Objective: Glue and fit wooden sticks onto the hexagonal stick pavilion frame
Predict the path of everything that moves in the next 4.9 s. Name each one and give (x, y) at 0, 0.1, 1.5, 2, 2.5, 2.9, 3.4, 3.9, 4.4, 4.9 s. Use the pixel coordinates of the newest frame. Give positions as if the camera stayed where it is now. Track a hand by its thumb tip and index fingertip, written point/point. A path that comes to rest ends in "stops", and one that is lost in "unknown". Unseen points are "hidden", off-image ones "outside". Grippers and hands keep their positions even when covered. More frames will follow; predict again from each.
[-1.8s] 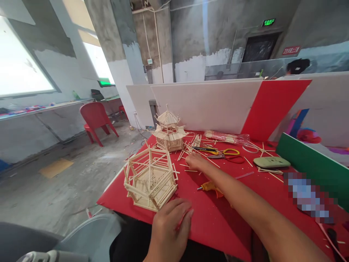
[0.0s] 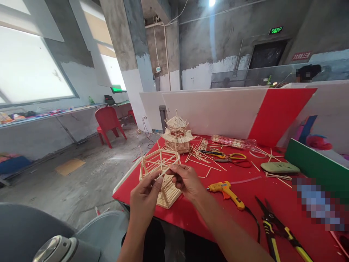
hexagonal stick pavilion frame: (161, 177) (161, 177) (152, 180) (152, 176) (152, 176) (152, 176) (151, 182) (163, 180) stops
short wooden stick: (163, 173) (163, 172) (165, 164) (165, 164) (166, 164) (172, 163) (172, 203) (204, 176) (169, 182) (166, 175)
left hand: (163, 179)/(161, 171) (163, 178)/(161, 171) (140, 182)/(132, 175) (165, 170)/(162, 165) (166, 171)/(162, 166) (141, 183)/(141, 175) (128, 176)/(130, 170) (159, 201)/(154, 189) (158, 175)/(161, 171) (156, 175)/(160, 172)
right hand: (169, 165)/(170, 169) (170, 165)/(170, 169) (165, 161)/(167, 164) (165, 158)/(168, 162) (165, 159)/(168, 162) (171, 159)/(173, 162) (174, 198)/(174, 199) (201, 174)/(204, 177) (171, 176)/(171, 181) (172, 170)/(172, 174)

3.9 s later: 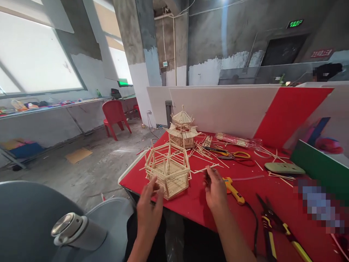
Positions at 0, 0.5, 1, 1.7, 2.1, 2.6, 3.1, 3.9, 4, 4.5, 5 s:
hexagonal stick pavilion frame: (168, 170) (168, 170) (168, 170) (168, 170) (166, 169) (177, 168) (177, 170) (177, 170) (176, 170) (164, 166) (164, 166)
short wooden stick: (207, 168) (173, 171) (171, 165) (171, 163) (176, 164) (162, 177) (171, 170) (205, 179) (194, 181) (211, 149) hidden
left hand: (163, 187)/(159, 177) (163, 163)/(165, 161) (162, 164)/(165, 162) (164, 164)/(164, 162) (147, 165)/(145, 159) (160, 176)/(163, 171) (160, 172)/(162, 167) (168, 185)/(148, 170) (164, 180)/(150, 169) (161, 183)/(156, 173) (208, 178)/(208, 170)
right hand: (204, 166)/(206, 170) (176, 165)/(175, 171) (176, 160)/(176, 165) (174, 159)/(173, 165) (175, 161)/(175, 167) (165, 175)/(164, 180) (173, 168)/(173, 175) (203, 177)/(199, 179) (194, 177)/(191, 177) (208, 153)/(208, 156) (206, 150)/(209, 146)

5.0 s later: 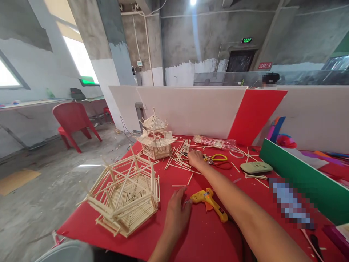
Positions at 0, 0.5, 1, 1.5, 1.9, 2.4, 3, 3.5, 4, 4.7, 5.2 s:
long wooden stick: hidden (188, 168) (123, 225) (125, 197) (124, 195) (124, 193) (122, 196) (126, 197) stops
left hand: (188, 200)/(188, 188) (181, 198)/(182, 188) (89, 245)/(107, 228) (111, 206)/(100, 216) (111, 204)/(101, 215) (108, 202)/(101, 212) (108, 202)/(106, 210) (113, 204)/(112, 203) (116, 204)/(112, 212) (117, 210)/(110, 217) (114, 210)/(110, 218)
right hand: (186, 160)/(189, 155) (187, 191)/(189, 193) (157, 221)/(155, 213) (144, 190)/(143, 182) (142, 189)/(141, 183) (140, 189)/(141, 184) (141, 187)/(140, 187) (140, 190)/(141, 190) (138, 190)/(140, 189) (141, 193)/(138, 180) (142, 192)/(140, 181)

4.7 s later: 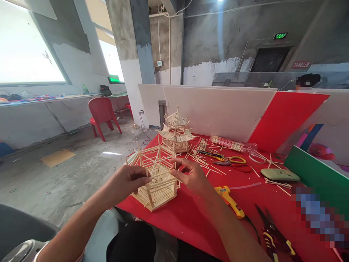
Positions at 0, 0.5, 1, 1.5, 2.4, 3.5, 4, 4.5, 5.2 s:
long wooden stick: (159, 175) (159, 175) (158, 175) (157, 175) (157, 173) (163, 168) (182, 164) (165, 172) (158, 173)
left hand: (155, 180)/(148, 186) (152, 181)/(147, 187) (149, 179)/(147, 185) (147, 179)/(146, 185) (146, 176)/(146, 180) unknown
right hand: (171, 172)/(168, 162) (172, 172)/(169, 163) (171, 171)/(169, 163) (172, 171)/(169, 164) (171, 168)/(170, 159) (188, 171)/(185, 165) (183, 177)/(194, 162) (186, 174)/(188, 162) (176, 169)/(178, 155)

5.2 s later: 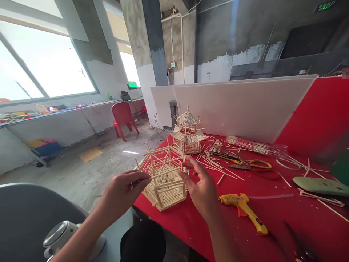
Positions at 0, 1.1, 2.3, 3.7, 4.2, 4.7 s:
long wooden stick: (164, 173) (164, 174) (165, 174) (173, 175) (222, 192) (209, 190)
black and yellow shears: (303, 247) (303, 247) (303, 247) (303, 247) (303, 253) (264, 246)
left hand: (149, 180)/(151, 181) (151, 180)/(153, 182) (150, 177)/(153, 181) (156, 184)/(157, 180) (208, 205)/(207, 207) (197, 202)/(197, 202)
right hand: (182, 171)/(184, 156) (181, 169)/(182, 155) (179, 170)/(180, 159) (253, 218)/(250, 205) outside unknown

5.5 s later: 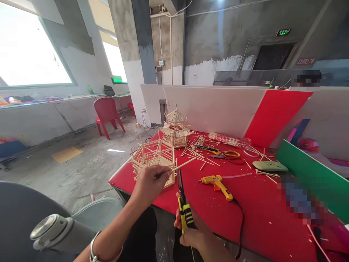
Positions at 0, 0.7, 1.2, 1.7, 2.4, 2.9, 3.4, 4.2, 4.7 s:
long wooden stick: (181, 166) (183, 172) (184, 173) (184, 175) (188, 177) (188, 179) (188, 179) (200, 184) (191, 194)
black and yellow shears: (184, 205) (180, 198) (180, 197) (180, 198) (186, 201) (186, 203) (189, 210) (208, 219) (203, 233)
left hand: (171, 172)/(173, 176) (170, 176)/(174, 182) (170, 177)/(172, 186) (172, 178)/(172, 188) (175, 182)/(172, 193) (177, 184)/(170, 193) (177, 184)/(175, 194) (188, 189)/(192, 190) (193, 184)/(194, 193)
right hand: (173, 229)/(173, 198) (181, 228)/(174, 195) (180, 230)/(173, 195) (181, 230)/(174, 204) (186, 232)/(179, 209) (184, 232)/(176, 203) (184, 214)/(174, 209) (203, 239)/(190, 214) outside/(198, 236)

